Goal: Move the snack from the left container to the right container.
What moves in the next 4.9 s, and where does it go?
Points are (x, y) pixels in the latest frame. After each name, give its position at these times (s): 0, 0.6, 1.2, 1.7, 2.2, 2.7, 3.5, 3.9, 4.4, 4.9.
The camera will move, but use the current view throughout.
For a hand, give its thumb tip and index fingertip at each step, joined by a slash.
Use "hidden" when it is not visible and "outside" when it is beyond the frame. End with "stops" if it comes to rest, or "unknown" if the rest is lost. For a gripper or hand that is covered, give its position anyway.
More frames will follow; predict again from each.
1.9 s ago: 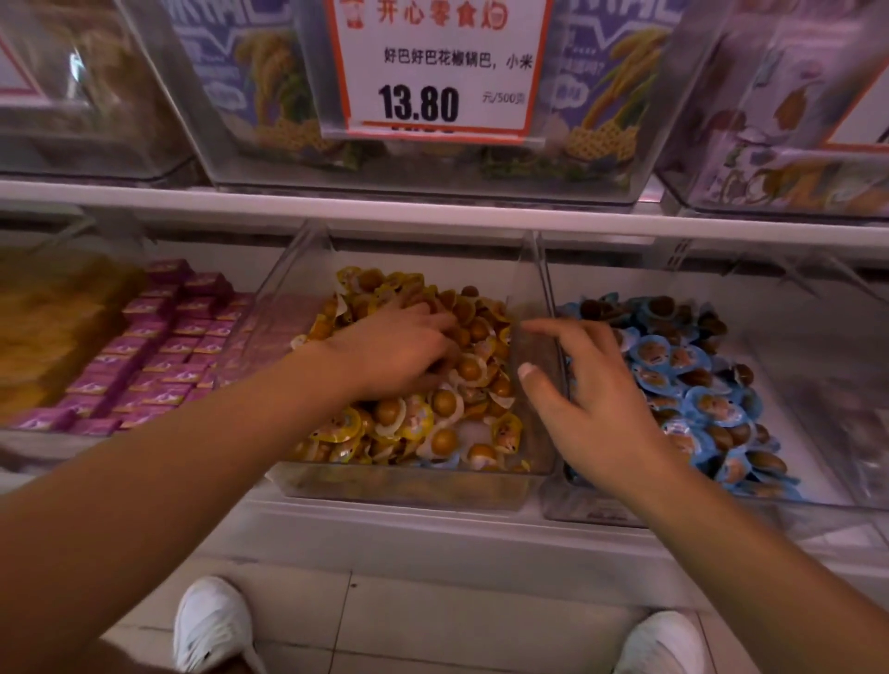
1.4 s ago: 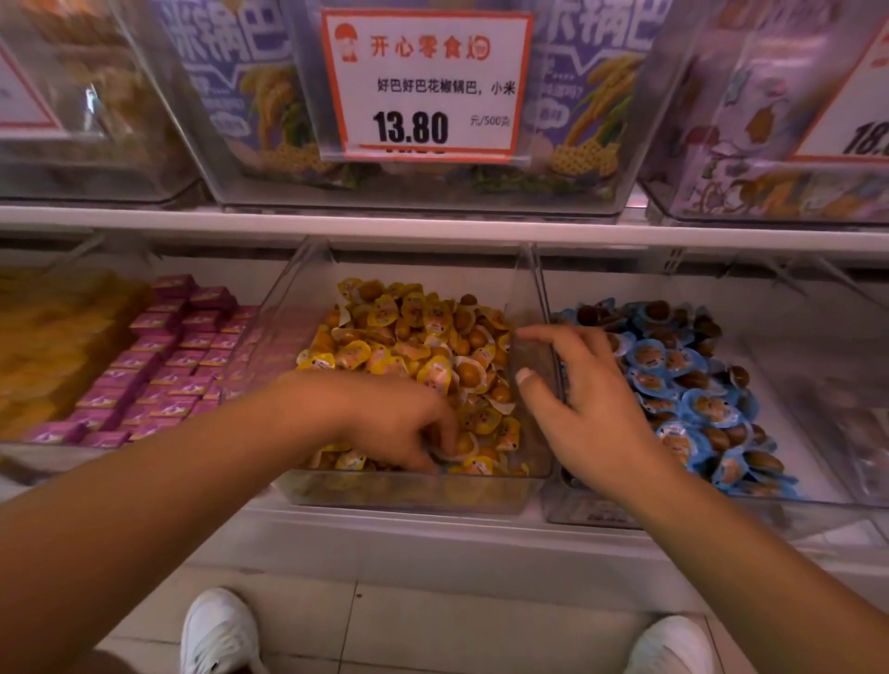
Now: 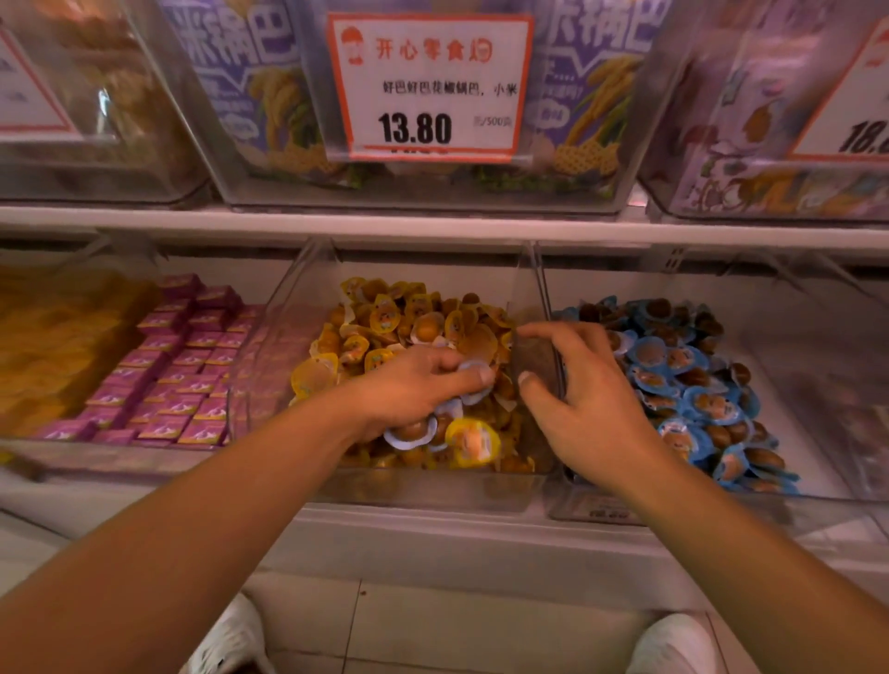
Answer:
handful of blue snack cups: (442, 406) (376, 351) (432, 363) hidden hidden hidden hidden hidden hidden hidden
small blue snack cup: hidden hidden hidden hidden hidden hidden (480, 354) (555, 313) hidden hidden
left hand: (495, 367)/(479, 397) (344, 292)/(370, 300) (436, 350)/(444, 298) (467, 466)/(491, 401) (445, 366)/(453, 353) (476, 435)/(516, 385) (499, 376)/(474, 342) (486, 376)/(472, 313) (287, 393)/(288, 334) (274, 397)/(293, 338)
right hand: (520, 372)/(518, 325) (377, 332)/(350, 344) (412, 298)/(397, 314) (573, 339)/(570, 317) (532, 351)/(545, 310) (528, 354)/(544, 312) (553, 333)/(564, 293) (554, 317)/(546, 317) (334, 408)/(330, 434) (465, 401)/(489, 402)

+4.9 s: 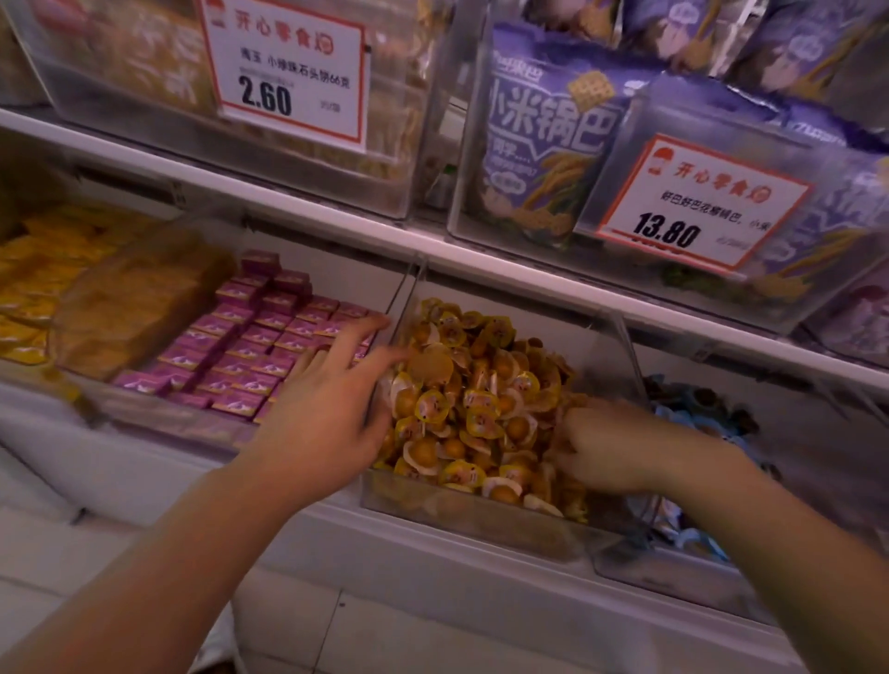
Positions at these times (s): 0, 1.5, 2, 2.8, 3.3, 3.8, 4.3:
left hand: (384, 405)/(411, 353) (389, 389)/(421, 354) (385, 390)/(429, 357) (387, 391)/(428, 357) (376, 390)/(429, 356) stops
right hand: (545, 448)/(564, 453) (496, 420)/(480, 411) (404, 354)/(430, 334) (532, 336)/(536, 359) (471, 334)/(462, 336) (492, 363)/(506, 400) (407, 458)/(414, 366)

